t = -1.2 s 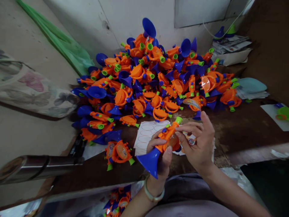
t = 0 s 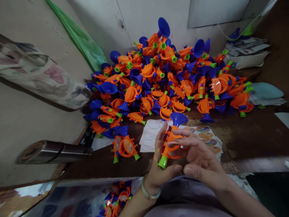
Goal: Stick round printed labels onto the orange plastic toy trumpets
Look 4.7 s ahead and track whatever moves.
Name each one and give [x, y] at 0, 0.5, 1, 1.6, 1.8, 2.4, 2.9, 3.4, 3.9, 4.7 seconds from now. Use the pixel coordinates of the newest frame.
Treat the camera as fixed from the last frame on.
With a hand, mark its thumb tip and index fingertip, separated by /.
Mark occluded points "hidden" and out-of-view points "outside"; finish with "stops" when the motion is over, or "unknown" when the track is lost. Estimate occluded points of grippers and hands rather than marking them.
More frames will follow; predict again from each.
orange toy trumpet with blue bell: [172, 140] [173, 140] [173, 139] [174, 137] [174, 138] [174, 139] [122, 140] [116, 145] stops
loose blue plastic trumpet bell: hidden hidden hidden hidden hidden hidden [165, 136] [166, 136] [180, 122] [232, 118]
nearly empty white label sheet: [150, 134] [150, 134] [150, 134] [150, 134] [150, 134] [150, 134] [150, 134] [150, 134] [158, 136] [158, 140]
colourful oval picture label: [189, 132] [178, 151] [178, 145] [178, 143] [177, 143] [176, 145] [139, 146] [115, 147] stops
colourful oval picture label: hidden hidden hidden hidden hidden hidden hidden hidden [166, 138] [171, 141]
left hand: [182, 163]/[168, 131] [176, 158]/[169, 133] [179, 155]/[170, 133] [175, 150]/[169, 133] [175, 148]/[168, 133] [175, 151]/[169, 137] [135, 147]/[128, 138] [155, 148]/[154, 134] [157, 147]/[161, 141] [143, 137]/[146, 132]
right hand: [186, 168]/[177, 146] [181, 138]/[185, 139] [181, 136]/[185, 137] [182, 137]/[186, 137] [181, 137]/[185, 137] [181, 135]/[181, 137] [192, 129]/[194, 120] [173, 138]/[169, 128] [184, 121]/[181, 118] [236, 120]/[235, 122]

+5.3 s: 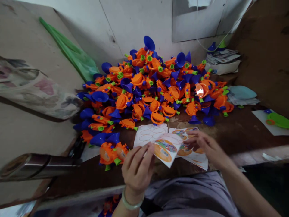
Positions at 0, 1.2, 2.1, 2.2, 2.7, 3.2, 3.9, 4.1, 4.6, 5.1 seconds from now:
orange toy trumpet with blue bell: [192, 108] [192, 108] [192, 108] [192, 108] [192, 108] [192, 108] [189, 113] [176, 139] [162, 144] [162, 144]
nearly empty white label sheet: [163, 148] [160, 165] [161, 157] [161, 157] [160, 157] [154, 138] [144, 137] stops
orange oval printed label: [162, 153] [177, 165] [175, 160] [175, 160] [173, 155] [180, 151] [178, 150] [177, 149] [175, 148] [170, 146]
colourful oval picture label: [166, 145] [168, 162] [178, 151] [178, 150] [182, 142] [191, 144] [205, 99] [178, 121] [186, 110] [182, 115]
left hand: [149, 152]/[156, 147] [158, 140]/[157, 137] [153, 135]/[152, 134] [153, 135]/[152, 134] [156, 136]/[153, 135] [156, 126]/[158, 125] [158, 142]/[160, 137] [175, 150]/[170, 131] [169, 154]/[160, 135] [172, 152]/[161, 137]
right hand: [196, 136]/[190, 135] [181, 155]/[173, 161] [182, 152]/[180, 140] [182, 152]/[180, 139] [182, 151]/[177, 147] [185, 154]/[184, 155] [208, 112]/[235, 95] [187, 133]/[183, 121] [175, 138]/[194, 113] [170, 142]/[190, 119]

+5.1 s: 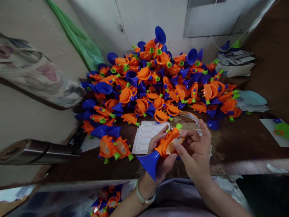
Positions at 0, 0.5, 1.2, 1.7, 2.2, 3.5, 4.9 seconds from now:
orange toy trumpet with blue bell: [107, 146] [107, 146] [107, 146] [107, 146] [107, 146] [107, 146] [108, 154]
orange toy trumpet with blue bell: [165, 145] [166, 143] [166, 145] [166, 142] [165, 142] [163, 141] [103, 158]
orange toy trumpet with blue bell: [122, 147] [122, 147] [122, 147] [122, 147] [122, 147] [122, 147] [120, 156]
colourful oval picture label: [190, 116] [188, 117] [190, 115] [179, 112] [172, 140] [165, 146] [98, 159]
left hand: [176, 154]/[166, 137] [170, 147]/[165, 134] [172, 151]/[167, 136] [166, 144]/[163, 130] [167, 150]/[161, 132] [163, 151]/[159, 139] [93, 164]/[100, 158]
right hand: [174, 143]/[198, 121] [175, 141]/[197, 121] [179, 135]/[197, 118] [181, 130]/[190, 115] [171, 157]/[176, 142] [172, 138]/[170, 139] [113, 163]/[117, 147]

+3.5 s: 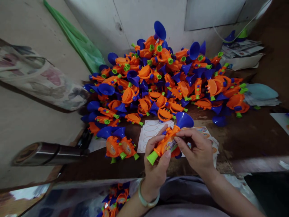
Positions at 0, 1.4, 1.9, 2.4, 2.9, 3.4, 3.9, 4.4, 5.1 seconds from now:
orange toy trumpet with blue bell: [112, 146] [112, 156] outside hidden hidden hidden hidden hidden hidden
orange toy trumpet with blue bell: [168, 140] [106, 160] hidden hidden hidden hidden hidden hidden hidden
orange toy trumpet with blue bell: [128, 147] [128, 154] outside hidden hidden hidden hidden hidden hidden
white sheet of orange oval labels: [209, 140] [209, 140] [209, 140] [209, 140] [194, 142] [185, 154] [184, 145] [184, 149] [175, 153]
colourful oval picture label: [171, 145] [105, 159] hidden hidden hidden hidden hidden hidden hidden
left hand: [168, 151]/[164, 139] [100, 164]/[107, 158] unknown
right hand: [177, 137]/[175, 138] [120, 162]/[123, 146] outside [194, 156]/[187, 149] [195, 152]/[189, 153] [205, 160]/[196, 164] [190, 149]/[191, 133] [201, 142]/[193, 144] [177, 165]/[170, 167]

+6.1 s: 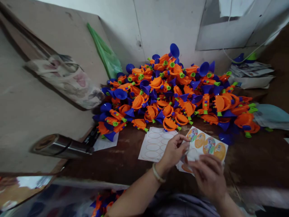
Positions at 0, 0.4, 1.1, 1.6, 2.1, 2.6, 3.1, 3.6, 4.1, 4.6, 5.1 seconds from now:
orange toy trumpet with blue bell: [139, 124] [138, 124] [128, 132] [169, 153] [170, 153] [170, 151] [171, 150] [168, 149] [168, 150] [179, 145] [172, 146]
white sheet of orange oval labels: [205, 148] [195, 136] stops
orange oval printed label: [181, 174] [180, 179] [177, 162] [177, 153] [177, 154] [177, 153] [176, 152] [174, 151] [173, 153] [180, 146] hidden
colourful oval picture label: [182, 149] [182, 158] [188, 149] [188, 129] [190, 131] [190, 132] [189, 131] [190, 132] [189, 128] [192, 123] [177, 156]
left hand: [192, 143]/[189, 143] [143, 121]/[140, 119] [125, 134]/[124, 132] [166, 159]/[162, 144] [176, 165]/[169, 147] [176, 159]/[170, 151] [174, 157]/[170, 149] [170, 156]/[168, 150] [170, 158]/[167, 153] [174, 154]/[174, 144] [171, 157]/[166, 138]
right hand: [194, 167]/[186, 167] [187, 175]/[186, 163] [190, 158]/[192, 141] [180, 147]/[196, 132] [179, 151]/[198, 136] [179, 151]/[197, 134] [179, 149]/[196, 133] [182, 147]/[196, 135] [180, 144]/[192, 130] [186, 139]/[200, 127] [181, 159]/[183, 152]

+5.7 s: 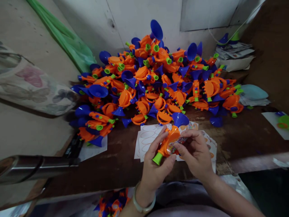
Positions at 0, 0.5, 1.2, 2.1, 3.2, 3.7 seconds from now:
orange toy trumpet with blue bell: [169, 140] [168, 140] [168, 141] [126, 148] [129, 150] [129, 150]
white sheet of orange oval labels: [191, 127] [191, 127] [191, 127] [186, 133] [180, 143] [174, 141]
colourful oval picture label: [174, 146] [174, 145] [172, 147] hidden [128, 150] [128, 150]
left hand: [174, 154]/[167, 134] [170, 150]/[167, 134] [170, 151]/[167, 137] [133, 151]/[127, 143] [168, 136]/[165, 124] [174, 143]/[167, 132]
right hand: [175, 143]/[182, 138] [175, 142]/[182, 139] [177, 136]/[178, 137] [189, 128]/[190, 118] [186, 128]/[183, 120] [191, 137]/[187, 134]

